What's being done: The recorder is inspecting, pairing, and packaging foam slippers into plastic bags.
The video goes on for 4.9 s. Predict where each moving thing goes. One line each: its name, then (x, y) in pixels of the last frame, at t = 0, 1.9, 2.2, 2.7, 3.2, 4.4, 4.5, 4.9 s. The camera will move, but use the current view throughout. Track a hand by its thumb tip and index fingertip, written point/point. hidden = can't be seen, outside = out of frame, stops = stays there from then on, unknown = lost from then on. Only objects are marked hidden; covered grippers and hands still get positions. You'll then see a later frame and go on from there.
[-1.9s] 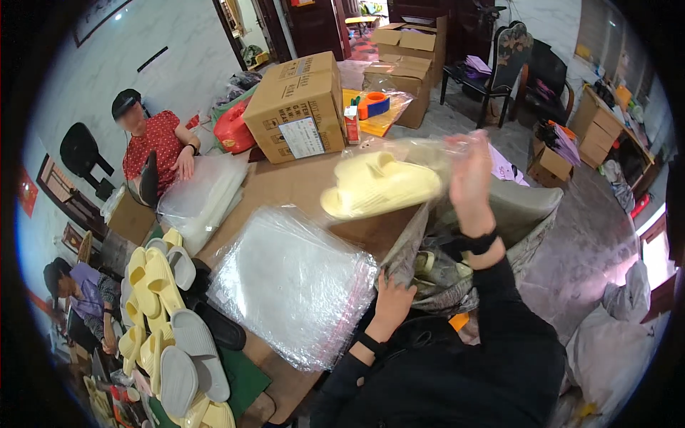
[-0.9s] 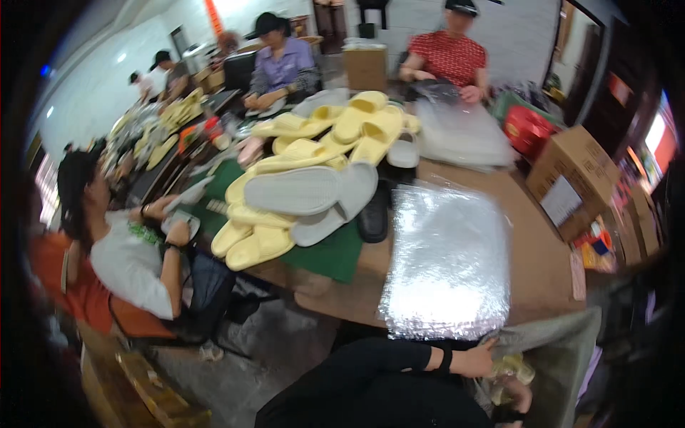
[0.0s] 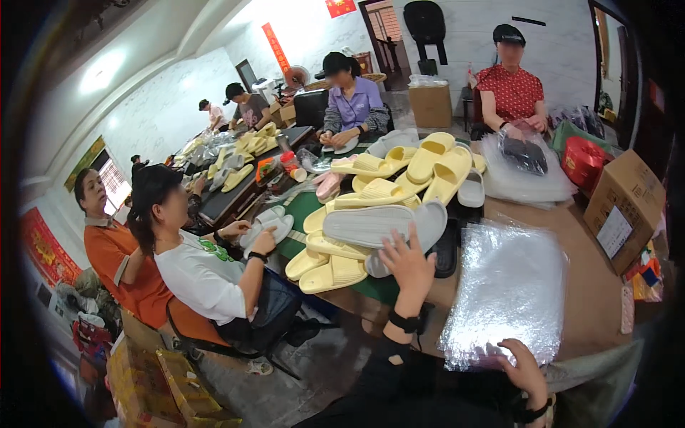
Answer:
gray foam slipper: (368, 225) (489, 308) (500, 306) (500, 314) (498, 314) (531, 334) (528, 350) (507, 385)
gray foam slipper: (418, 232) (540, 279) (550, 292) (535, 296) (531, 290) (551, 348) (549, 358) (503, 351)
left hand: (431, 254)/(410, 224) (477, 293)/(482, 289) (493, 307)/(494, 299) (500, 309)/(505, 307) (485, 346)/(487, 341) (491, 352)/(501, 321) (482, 341)/(494, 316) (476, 321)/(484, 299)
right hand: (500, 361)/(502, 347) (545, 333)/(552, 320) (551, 339)/(557, 325) (522, 333)/(524, 318) (516, 309)/(522, 301) (514, 337)/(511, 317) (518, 351)/(513, 329) (527, 388)/(521, 362)

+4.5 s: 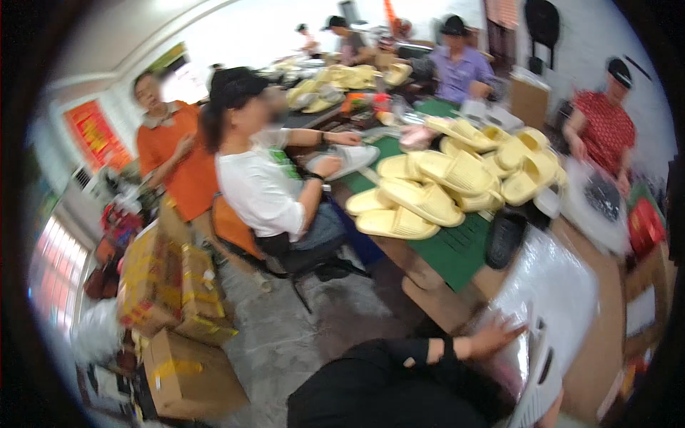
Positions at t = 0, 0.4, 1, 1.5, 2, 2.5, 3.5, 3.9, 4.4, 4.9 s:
gray foam slipper: (534, 377) (511, 399) (523, 378) (523, 368) (547, 339) (541, 335) (543, 324) (540, 315) (546, 306) (555, 297)
gray foam slipper: (547, 394) (514, 365) (551, 379) (557, 371) (568, 358) (562, 355) (571, 340) (565, 335) (565, 335) (554, 341)
clear plastic bag: (541, 305) (541, 305) (546, 302) (544, 302) (572, 304) (561, 307) (555, 321) (551, 318) stops
left hand: (498, 348)/(519, 330) (504, 325)/(521, 308) (518, 333)/(532, 321) (524, 353)/(540, 343) (524, 345)/(537, 319) (504, 331)/(509, 311) (506, 340)/(514, 341) stops
right hand: (525, 373)/(531, 349) (514, 414)/(522, 386) (529, 394)/(538, 380) (524, 388)/(539, 372) (538, 368)/(551, 356) (531, 352)/(547, 344) (537, 326)/(560, 321) (503, 358)/(530, 336) (507, 352)/(537, 329) (498, 372)/(526, 344)

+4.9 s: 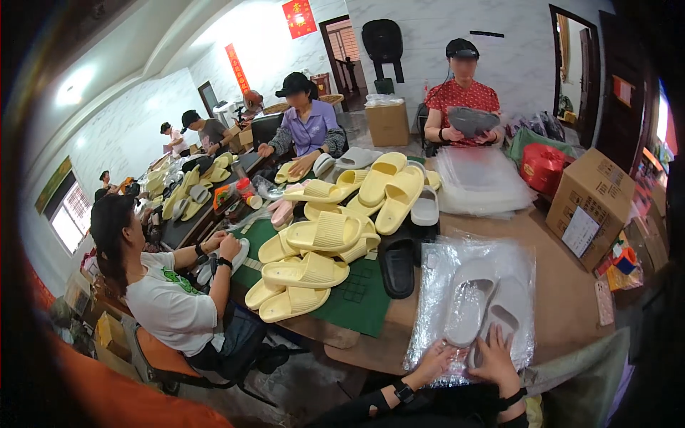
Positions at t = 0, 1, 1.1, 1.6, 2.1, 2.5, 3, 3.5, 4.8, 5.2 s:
gray foam slipper: (469, 302) (469, 302) (469, 302) (485, 312) (536, 298) (546, 288) stops
gray foam slipper: (503, 319) (510, 296) (510, 296) (525, 314) (568, 291) stops
gray foam slipper: hidden hidden hidden hidden (335, 216) (335, 216) (335, 216) (332, 214) (436, 273) (438, 303)
gray foam slipper: hidden hidden hidden hidden (360, 198) (360, 198) (360, 198) (363, 197) (485, 274) (479, 300)
clear plastic bag: (484, 304) (491, 298) (488, 299) (504, 316) (548, 297) (557, 292) stops
left hand: (452, 346)/(459, 340) (456, 352)/(457, 353) (458, 347)/(461, 347) (496, 363)/(507, 356) (466, 356)/(474, 349) (412, 309)/(416, 300) (367, 237)/(360, 223) (363, 206)/(344, 182) (452, 262)/(458, 258) (484, 312)/(476, 292)
right hand: (467, 372)/(478, 336) (468, 346)/(476, 337) (469, 355)/(469, 358) (524, 338)/(494, 334) (544, 325)/(544, 313) (569, 327)/(561, 322) (485, 348)/(499, 328) (444, 363)/(457, 343) (448, 361)/(458, 345) (452, 359)/(461, 344)

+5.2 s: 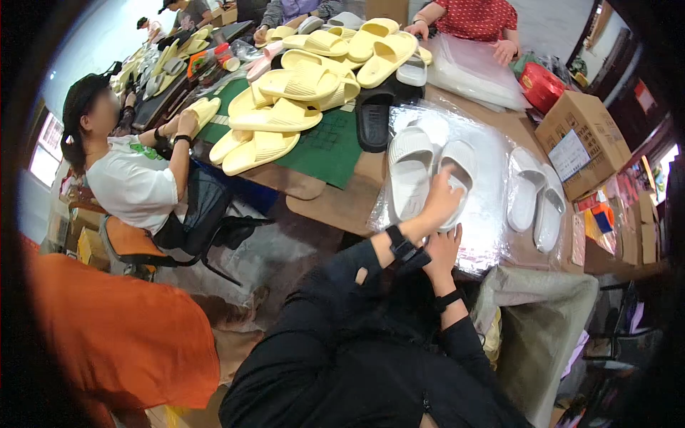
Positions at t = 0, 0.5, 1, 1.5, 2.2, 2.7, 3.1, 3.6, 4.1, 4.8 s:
gray foam slipper: (410, 175) (409, 187) (409, 187) (409, 187) (409, 187) (409, 187) (409, 187) (409, 187) (409, 187) (493, 243)
gray foam slipper: (454, 182) (461, 198) (461, 198) (461, 198) (461, 198) (461, 198) (461, 198) (461, 198) (461, 198) (514, 238)
left hand: (459, 191)/(453, 169) (438, 252)/(442, 227) unknown
right hand: (419, 237)/(430, 224) (456, 253)/(448, 257) (402, 214)/(416, 193) unknown

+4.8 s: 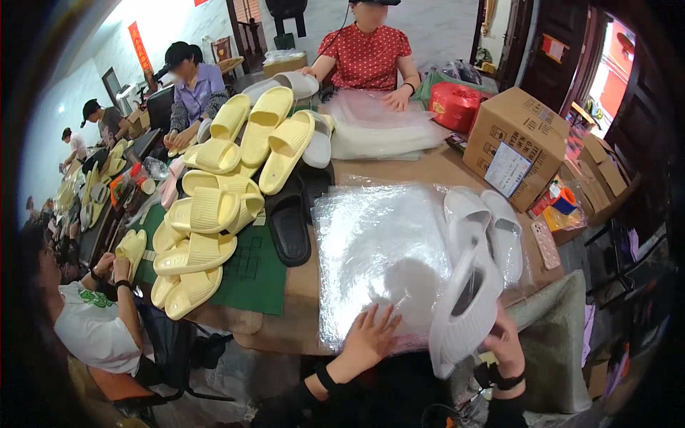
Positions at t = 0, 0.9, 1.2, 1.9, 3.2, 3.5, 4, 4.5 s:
gray foam slipper: (454, 316) (420, 367) (421, 340) (388, 277) (414, 270) (414, 270) (423, 313) (539, 348)
gray foam slipper: (476, 294) (447, 329) (448, 319) (429, 257) (421, 257) (421, 257) (452, 299) (545, 312)
clear plastic bag: (383, 262) (385, 257) (382, 257) (398, 261) (388, 265) (388, 260) (402, 293) (547, 328)
left hand: (394, 339)/(401, 316) (377, 315)/(379, 294) (404, 339)/(417, 320) (421, 358)/(444, 342) (364, 322)/(366, 303) (363, 322)/(369, 304) (383, 359)/(388, 363) (452, 389)/(475, 372)
right hand: (481, 337)/(475, 310) (434, 384)/(435, 367) (418, 362)/(422, 349) (398, 303)/(404, 284) (377, 333)/(385, 336) (369, 343)/(372, 328) (388, 350)/(392, 322) (583, 363)/(590, 353)

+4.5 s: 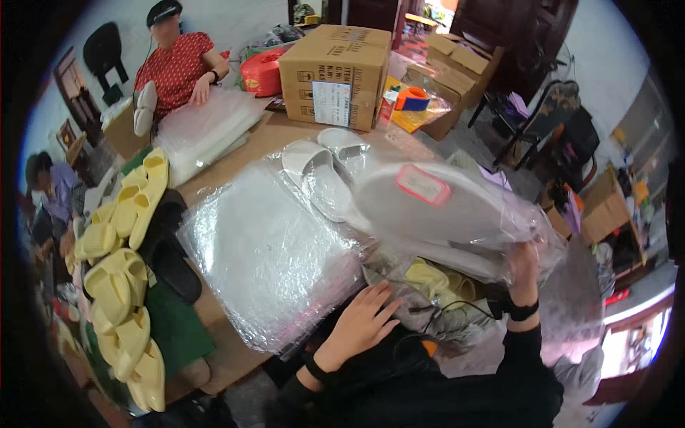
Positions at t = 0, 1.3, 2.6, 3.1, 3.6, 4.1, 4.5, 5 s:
gray foam slipper: (351, 153) (359, 166) hidden hidden hidden hidden hidden hidden
clear plastic bag: (332, 171) (352, 166) hidden hidden hidden hidden hidden hidden
left hand: (395, 322)/(403, 297) (397, 306)/(394, 305) unknown
right hand: (515, 231)/(517, 219) (399, 149)/(389, 144) (436, 240)/(432, 229) (355, 281)/(342, 269) (346, 292)/(331, 280) (333, 292)/(322, 280) (316, 304)/(307, 294) (308, 306)/(297, 297)

